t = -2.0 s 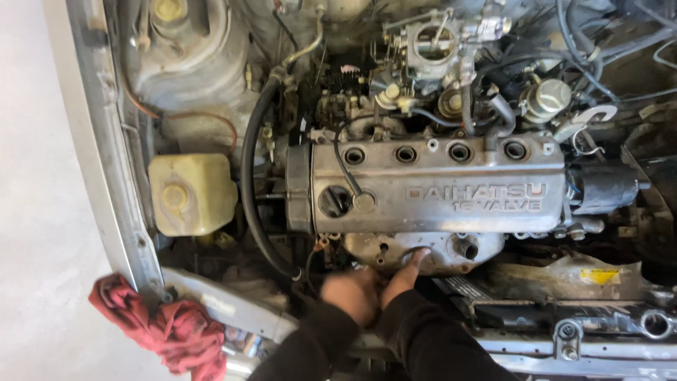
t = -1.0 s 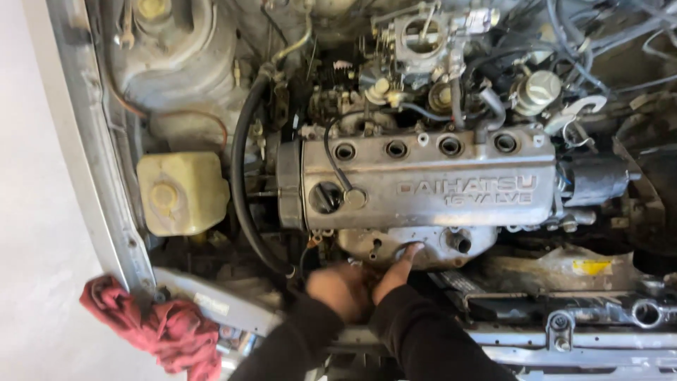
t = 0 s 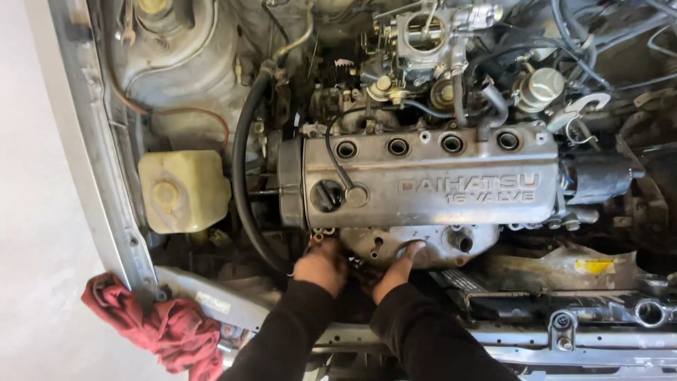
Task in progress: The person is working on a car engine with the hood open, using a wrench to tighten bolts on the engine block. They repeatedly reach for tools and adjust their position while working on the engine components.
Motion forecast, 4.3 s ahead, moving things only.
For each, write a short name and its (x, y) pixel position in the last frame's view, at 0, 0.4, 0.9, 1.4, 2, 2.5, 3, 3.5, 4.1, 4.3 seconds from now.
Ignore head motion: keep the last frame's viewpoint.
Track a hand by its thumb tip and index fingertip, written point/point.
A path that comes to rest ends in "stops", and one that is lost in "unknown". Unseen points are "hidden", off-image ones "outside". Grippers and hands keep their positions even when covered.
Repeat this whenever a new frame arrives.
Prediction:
ratchet wrench with orange-brown handle: (353, 262) (356, 262) (355, 261) (351, 264) (358, 265) (354, 264) (331, 260) (338, 253) stops
left hand: (352, 273)/(351, 263) (366, 285)/(360, 276) (360, 280)/(359, 265) (341, 262)/(333, 253) (362, 289)/(360, 275) (356, 286)/(348, 284) (342, 297)/(334, 270) (326, 273)/(318, 251) (322, 265)/(314, 247) (317, 255)/(311, 242)
right hand: (417, 245)/(385, 248) (418, 243)/(380, 243) (416, 246)/(382, 248) (417, 247)/(380, 248) (418, 249)/(384, 253) (409, 249)/(377, 252) (336, 258)/(329, 263) (341, 250)/(334, 254) (341, 256)/(340, 254) (342, 257)/(340, 256)

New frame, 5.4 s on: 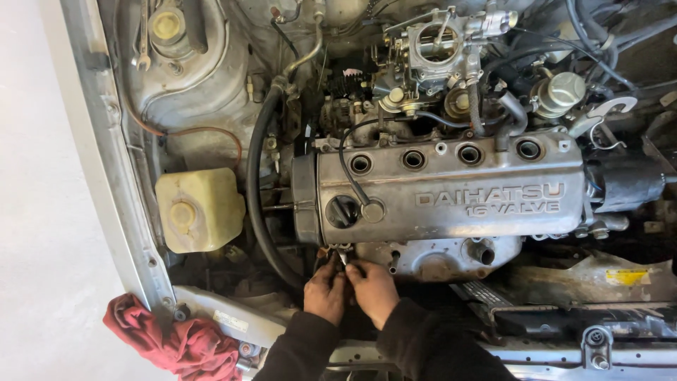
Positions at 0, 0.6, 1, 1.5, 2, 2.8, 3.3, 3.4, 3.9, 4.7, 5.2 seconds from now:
ratchet wrench with orange-brown handle: (346, 264) (340, 265) (349, 271) (345, 277) (352, 278) (343, 276) (499, 308) (537, 305) (526, 261) (535, 257) (530, 255)
left hand: (339, 274)/(334, 253) (337, 274)/(335, 254) (336, 274)/(337, 256) (336, 273)/(336, 255) (338, 274)/(341, 268) (354, 287)/(350, 276) (489, 319)/(482, 288) (531, 312)/(525, 286) (535, 277)/(531, 255) (550, 269)/(531, 260) (548, 261)/(523, 265)
right hand: (350, 268)/(350, 265) (346, 282)/(352, 280) (356, 281)/(353, 293) (349, 288)/(354, 285) (354, 295)/(354, 292) (351, 309)/(360, 299) (533, 308)/(523, 289) (560, 297)/(553, 279) (537, 248)/(536, 235) (552, 271)/(543, 249) (553, 276)/(545, 251)

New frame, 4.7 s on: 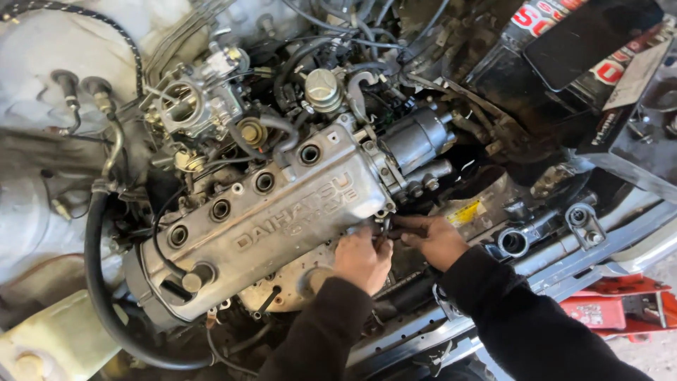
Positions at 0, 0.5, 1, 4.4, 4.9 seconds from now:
left hand: (388, 243)/(376, 241) (382, 238)/(374, 248) (385, 255)/(380, 260) outside outside

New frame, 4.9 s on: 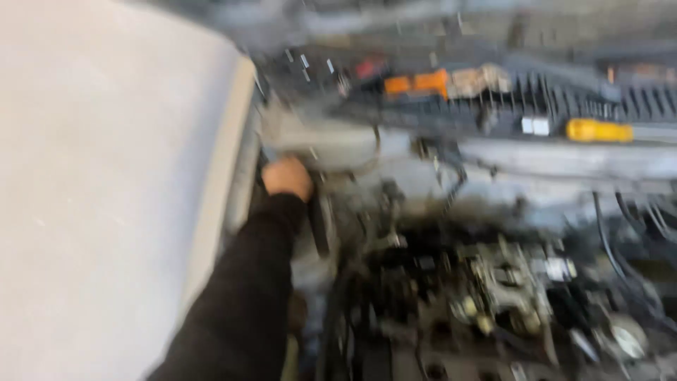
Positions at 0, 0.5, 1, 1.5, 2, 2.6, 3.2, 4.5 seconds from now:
left hand: (296, 164)/(292, 165) outside outside outside outside outside outside outside

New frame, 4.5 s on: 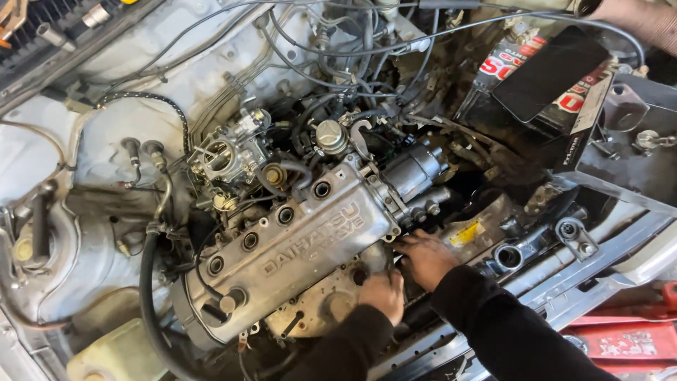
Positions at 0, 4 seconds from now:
left hand: (399, 273)/(393, 282) outside
right hand: (405, 264)/(394, 244) (339, 269)/(357, 253)

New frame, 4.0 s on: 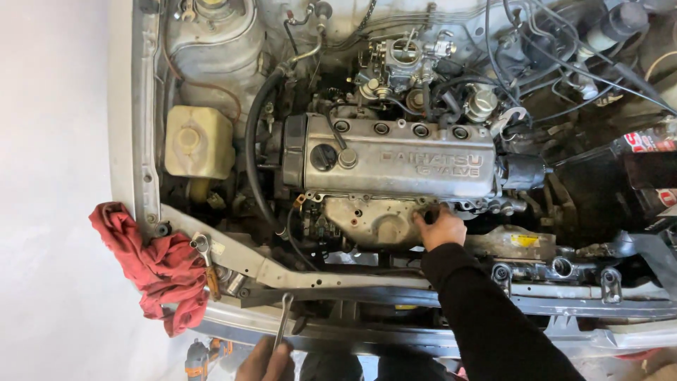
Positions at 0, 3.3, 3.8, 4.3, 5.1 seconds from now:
small silver combination wrench: (284, 320) hidden hidden hidden (324, 229)
right hand: (414, 216)/(436, 213) outside outside (656, 326)/(646, 315) (383, 251)/(385, 238)

